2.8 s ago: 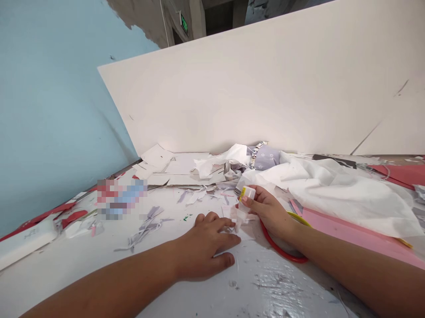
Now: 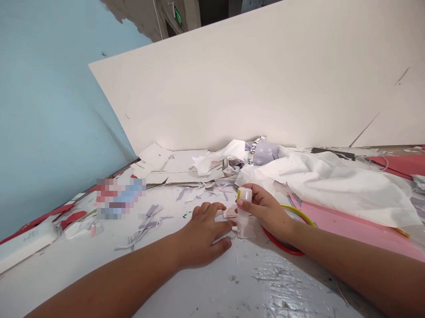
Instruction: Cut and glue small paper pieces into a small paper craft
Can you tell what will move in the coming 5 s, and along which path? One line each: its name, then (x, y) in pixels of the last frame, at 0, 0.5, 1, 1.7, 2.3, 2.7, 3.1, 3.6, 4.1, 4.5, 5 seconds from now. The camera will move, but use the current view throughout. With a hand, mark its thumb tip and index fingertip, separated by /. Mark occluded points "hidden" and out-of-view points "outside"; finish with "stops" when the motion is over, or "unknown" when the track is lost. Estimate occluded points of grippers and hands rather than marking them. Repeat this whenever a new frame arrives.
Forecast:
small translucent glue bottle: (244, 207) (246, 201) (243, 205) (243, 205) (243, 205) (244, 206) (246, 206) (248, 204) (249, 203) (250, 201) (250, 199)
right hand: (238, 198)/(239, 193) (244, 190)/(244, 191) (240, 196)/(239, 194) (239, 196)/(239, 196) (239, 196)/(239, 194) (239, 196)/(241, 195) (239, 195)/(242, 195) (240, 196)/(242, 194) (241, 196)/(242, 195) (242, 193)/(245, 194) (243, 191)/(245, 191)

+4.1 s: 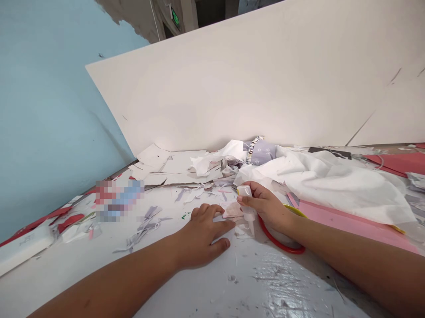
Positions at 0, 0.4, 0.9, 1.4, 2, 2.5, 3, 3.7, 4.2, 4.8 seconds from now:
small translucent glue bottle: (247, 203) (248, 201) (248, 199) (246, 196) (250, 197) (246, 205) (248, 194) (251, 198) (268, 157) (282, 180)
right hand: (239, 196)/(240, 194) (240, 193)/(243, 194) (241, 191)/(243, 191) (239, 196)/(243, 192) (240, 200)/(248, 191) (235, 210)/(240, 196) (239, 192)/(245, 182) (239, 201)/(247, 189) (266, 157)/(272, 158) (282, 175)/(276, 170)

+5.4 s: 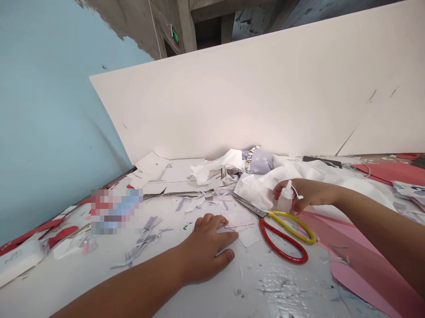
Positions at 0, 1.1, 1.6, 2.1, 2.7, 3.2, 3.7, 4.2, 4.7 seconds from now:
small whitish paper strip: (248, 236) (241, 233) (240, 234) (246, 237) (243, 238) (242, 239) (231, 240) (233, 241) (235, 246)
left hand: (231, 251)/(241, 240) (231, 251)/(240, 243) (230, 251)/(240, 242) (229, 252)/(240, 235) (228, 251)/(236, 242) (223, 245)/(233, 241) (223, 232)/(228, 235) (226, 234)/(229, 237) (222, 236)/(226, 241)
right hand: (298, 212)/(278, 200) (248, 229)/(247, 236) (249, 232)/(250, 238) (253, 227)/(254, 233) (253, 232)/(254, 237) (249, 232)/(249, 238) (237, 233)/(237, 238) (234, 234)/(238, 235) (242, 201)/(243, 207)

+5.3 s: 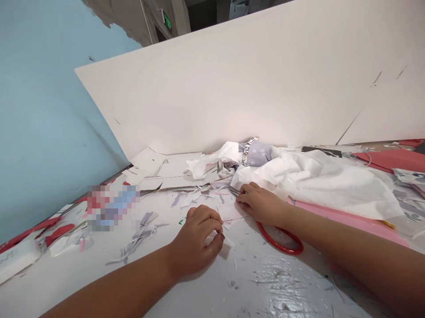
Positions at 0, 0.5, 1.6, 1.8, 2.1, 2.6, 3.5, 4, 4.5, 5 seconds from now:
small whitish paper strip: (226, 247) (225, 247) (215, 248) (216, 238) (214, 231) (235, 235) stops
pale pink paper square: (232, 211) (231, 212) (227, 237) (229, 237) (228, 238) (225, 243) stops
left hand: (216, 232)/(222, 237) (216, 232)/(220, 238) (209, 227)/(213, 237) (216, 229)/(218, 238) (219, 229)/(219, 236) (228, 229)/(229, 234) (228, 230)/(228, 231) (226, 232)/(228, 233) (226, 230)/(227, 232) (229, 225)/(225, 229)
right hand: (243, 203)/(240, 207) (243, 203)/(239, 207) (230, 219)/(227, 222) (236, 211)/(229, 212) stops

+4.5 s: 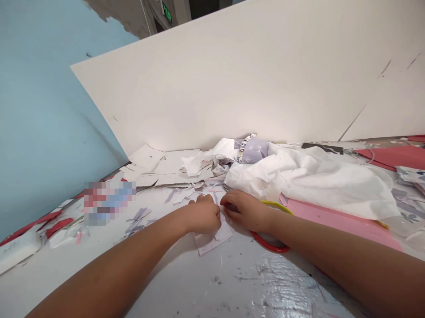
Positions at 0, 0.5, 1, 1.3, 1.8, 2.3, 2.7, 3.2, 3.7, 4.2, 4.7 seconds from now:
left hand: (214, 227)/(216, 229) (218, 221)/(214, 225) (215, 225)/(215, 228) (215, 223)/(214, 227) (215, 221)/(214, 226) (214, 221)/(214, 227) (214, 222)/(214, 228) (216, 222)/(217, 222) (204, 226)/(215, 231) (205, 228)/(214, 235) (204, 230)/(215, 235)
right hand: (228, 210)/(221, 209) (228, 210)/(222, 210) (228, 210)/(222, 211) (228, 210)/(222, 211) (225, 212)/(222, 211) (225, 215)/(223, 212) (225, 214)/(223, 213) (225, 214)/(226, 215) (220, 221)/(224, 215) stops

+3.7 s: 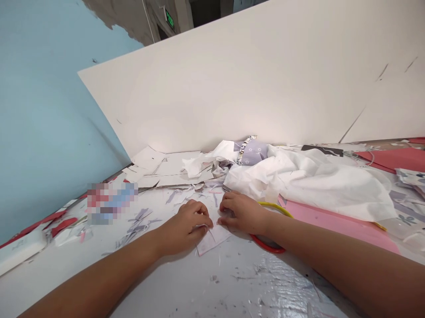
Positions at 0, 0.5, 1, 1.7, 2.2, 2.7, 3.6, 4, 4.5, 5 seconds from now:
left hand: (203, 226)/(214, 232) (203, 228)/(212, 235) (203, 230)/(213, 235) (201, 232)/(213, 240) (202, 235)/(212, 245) (205, 238)/(217, 245) (203, 237)/(216, 242) (203, 236)/(211, 243) (203, 233)/(211, 237) (202, 236)/(213, 237)
right hand: (219, 221)/(223, 215) (218, 221)/(223, 215) (219, 223)/(222, 215) (222, 225)/(221, 216) (223, 230)/(221, 217) (224, 235)/(221, 218) (222, 231)/(220, 217) (223, 227)/(220, 217) (220, 221)/(220, 216) (222, 224)/(220, 216)

